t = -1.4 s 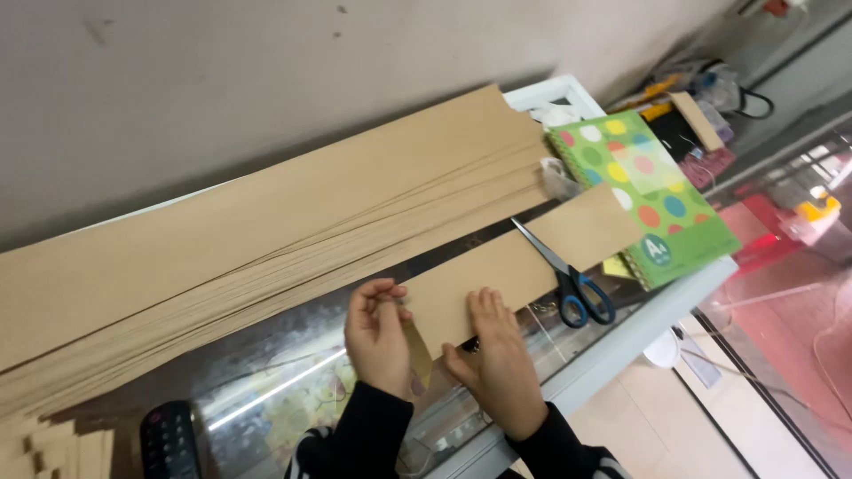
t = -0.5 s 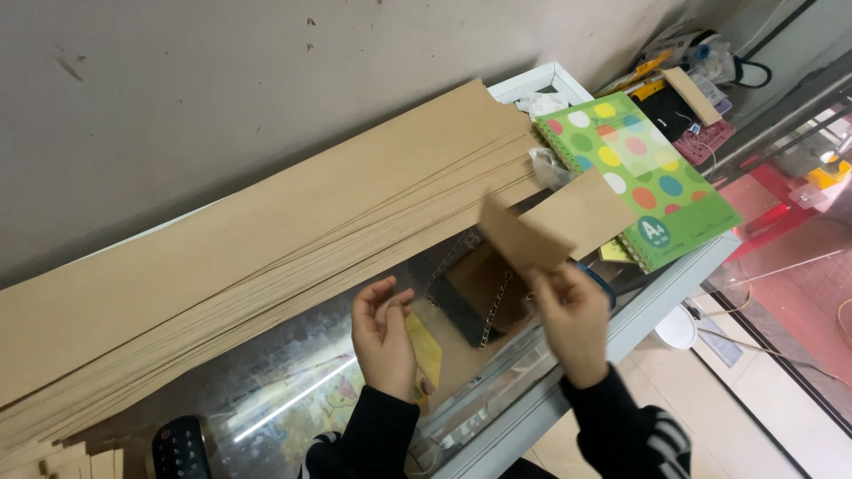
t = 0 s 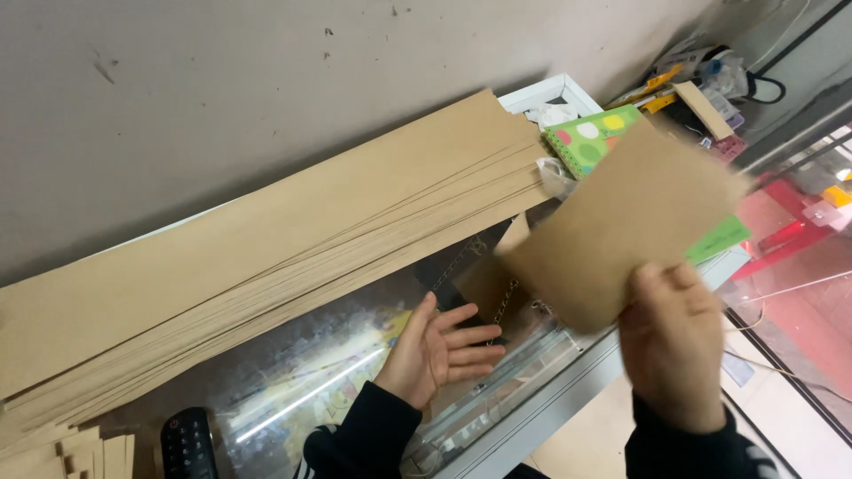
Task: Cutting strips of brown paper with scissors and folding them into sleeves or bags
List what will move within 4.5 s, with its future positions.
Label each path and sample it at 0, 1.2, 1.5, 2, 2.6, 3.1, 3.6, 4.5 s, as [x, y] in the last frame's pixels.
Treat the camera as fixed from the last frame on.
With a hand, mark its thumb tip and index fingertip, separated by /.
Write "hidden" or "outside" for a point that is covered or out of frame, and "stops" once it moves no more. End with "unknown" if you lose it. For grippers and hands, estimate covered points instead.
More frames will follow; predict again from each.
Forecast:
folded brown paper strip: [619, 220] [485, 349] [486, 363] [488, 368] [487, 372] [487, 375] [499, 312] [501, 342]
left hand: [430, 295]/[477, 309] [466, 320]/[472, 336] [475, 328]/[487, 341] [478, 329]/[486, 349] [476, 331]/[480, 355] [476, 335]/[481, 359] [460, 314]/[448, 309] [441, 303]/[440, 302]
right hand: [637, 268]/[649, 284] [531, 323]/[551, 292] [512, 308]/[509, 287] [514, 303]/[508, 291] [508, 302]/[506, 299] [507, 301]/[505, 302] [570, 277]/[569, 275] [600, 317]/[600, 305]

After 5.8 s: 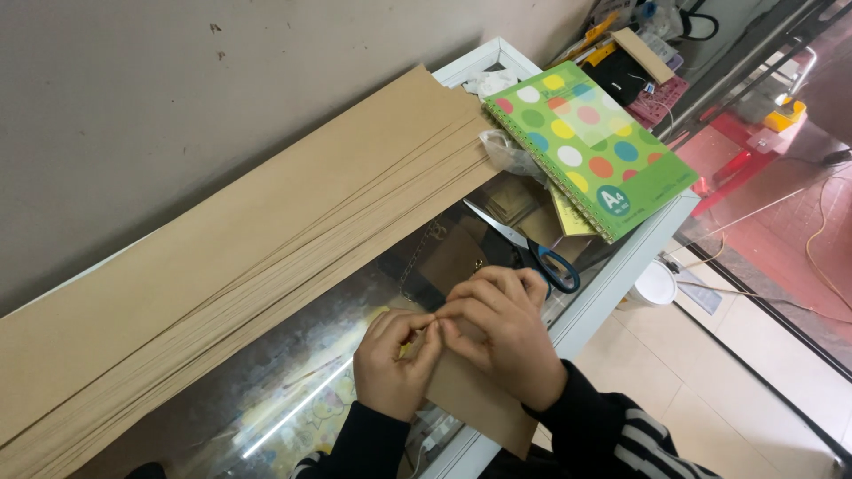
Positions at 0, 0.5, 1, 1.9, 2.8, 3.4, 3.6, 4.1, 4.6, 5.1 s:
folded brown paper strip: [477, 392] [480, 393] [492, 329] [456, 303] [412, 286] [344, 286] [342, 286] [305, 283] [328, 288] [337, 288]
black and blue scissors: [528, 247] [528, 247] [528, 247] [528, 247] [528, 247] [521, 249] [509, 255] [441, 415] [396, 361] [398, 344]
left hand: [433, 323]/[434, 325] [433, 325]/[437, 328] [416, 330]/[419, 328] [368, 302]/[376, 294] [431, 325]/[432, 347] [363, 295]/[390, 318] [359, 295]/[388, 320] [333, 296]/[334, 285] [357, 297]/[361, 286] [372, 298]/[375, 285]
right hand: [440, 317]/[441, 318] [445, 318]/[447, 320] [500, 263]/[498, 272] [523, 311]/[508, 314] [515, 202]/[497, 223] [536, 280]/[539, 257] [531, 297]/[534, 262] [492, 445]/[451, 418] [434, 380]/[407, 370] [437, 361]/[416, 360]

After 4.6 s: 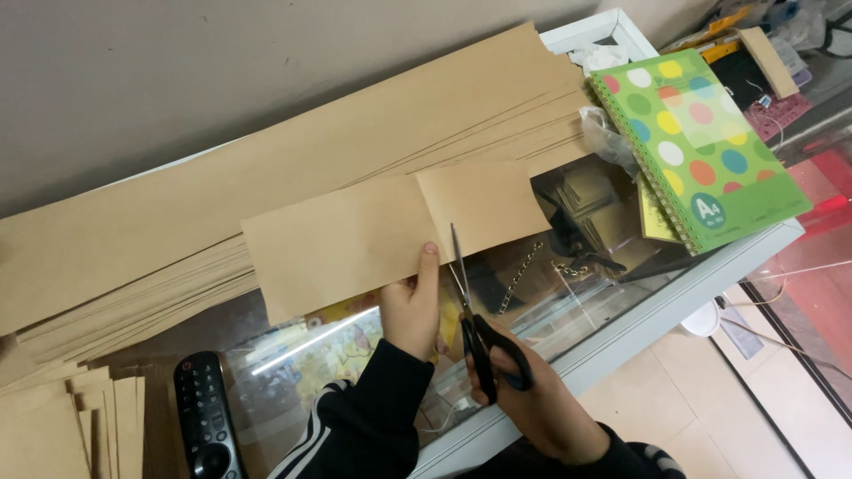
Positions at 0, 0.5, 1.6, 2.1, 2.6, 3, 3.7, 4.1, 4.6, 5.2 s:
black and blue scissors: [470, 319] [472, 303] [471, 301] [472, 300] [471, 300] [471, 300] [471, 302] [469, 302] [468, 301] [470, 292]
left hand: [428, 248]/[429, 239] [445, 252]/[445, 241] stops
right hand: [492, 348]/[460, 332] [497, 331]/[471, 324] [497, 334]/[473, 325] [497, 333]/[475, 329] [497, 333]/[471, 325] [495, 334]/[473, 325] [490, 347]/[475, 312] [486, 347]/[472, 310] [484, 346]/[471, 310] [489, 331]/[470, 305]

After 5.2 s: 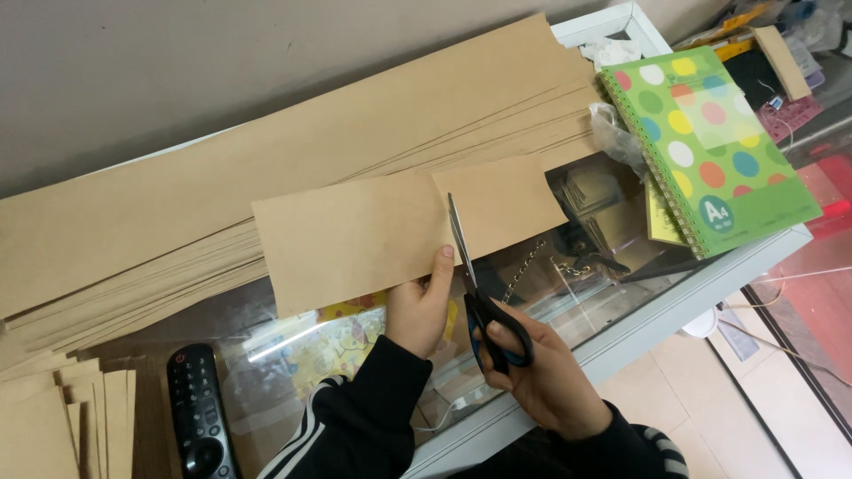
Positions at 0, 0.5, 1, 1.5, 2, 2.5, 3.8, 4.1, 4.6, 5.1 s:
folded brown paper strip: [407, 230] [403, 232] [395, 231] [406, 231] [409, 231] [406, 232] [412, 230] [411, 229] [358, 242] [368, 213]
black and blue scissors: [477, 291] [470, 293] [463, 304] [470, 283] [465, 281] [464, 280] [464, 278] [466, 277] [541, 273] [596, 220]
left hand: [446, 251]/[446, 237] [437, 247]/[431, 228] [417, 245]/[431, 235] [432, 253]/[451, 251] [428, 249]/[454, 245] [425, 249]/[451, 248] [426, 247]/[449, 276] [430, 248]/[453, 253] [426, 243]/[424, 232] [442, 254]/[435, 257]
right hand: [492, 330]/[473, 303] [489, 334]/[467, 300] [484, 345]/[469, 315] [483, 320]/[469, 312] [480, 315]/[463, 312] [479, 319]/[463, 301] [474, 315]/[462, 305] [475, 309]/[467, 311] [542, 318]/[547, 278] [609, 254]/[608, 227]

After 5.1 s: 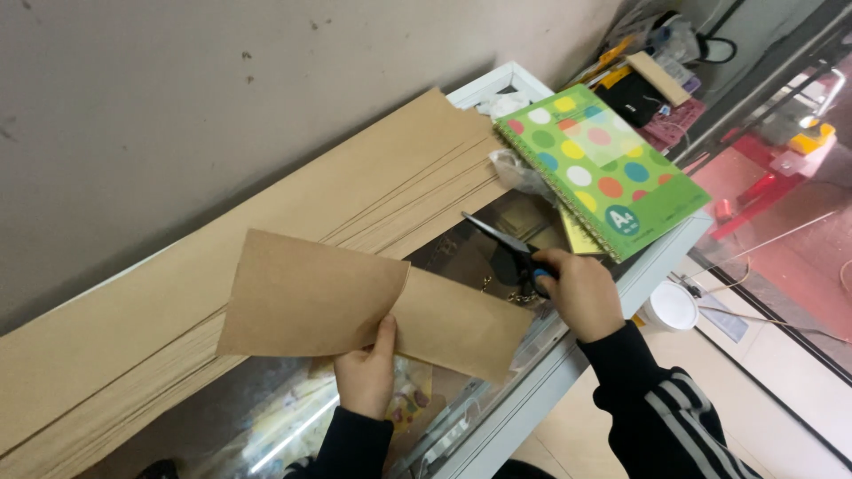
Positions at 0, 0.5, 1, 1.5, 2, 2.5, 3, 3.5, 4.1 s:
folded brown paper strip: [313, 295] [359, 319] [453, 332] [423, 302] [448, 307] [446, 301] [443, 297] [291, 267] outside
left hand: [389, 318]/[386, 321] [400, 330]/[398, 324] [390, 317]/[394, 306] [372, 313]/[357, 298] [376, 309]/[388, 305] [374, 315]/[380, 308] [370, 313]/[364, 305] [259, 364]/[255, 355] outside
right hand: [541, 282]/[534, 257] [420, 318]/[422, 281] [496, 332]/[495, 329] [499, 305]/[498, 296] [507, 310]/[506, 281] [521, 292]/[516, 272] [528, 288]/[513, 269] [498, 305]/[496, 282] [487, 319]/[483, 315]

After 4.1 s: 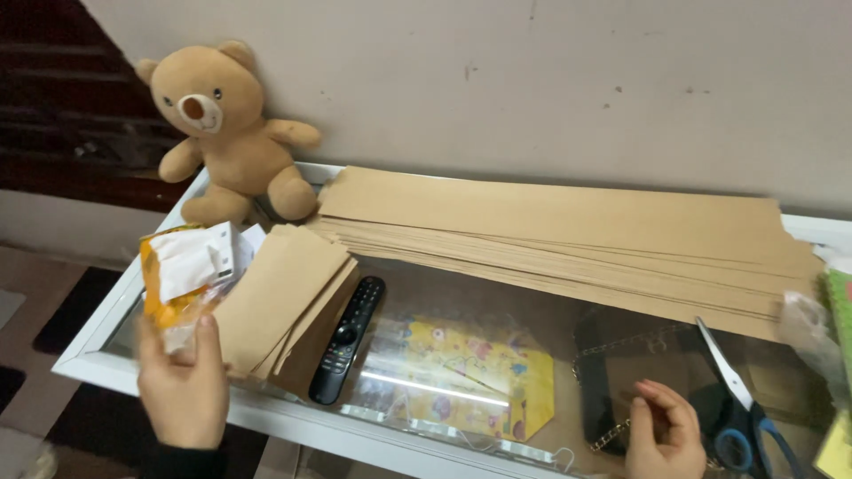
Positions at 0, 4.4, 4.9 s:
long brown paper strip: hidden [568, 315] [583, 343]
right hand: [642, 396]/[641, 388] [723, 411]/[711, 395] [734, 425]/[725, 417]

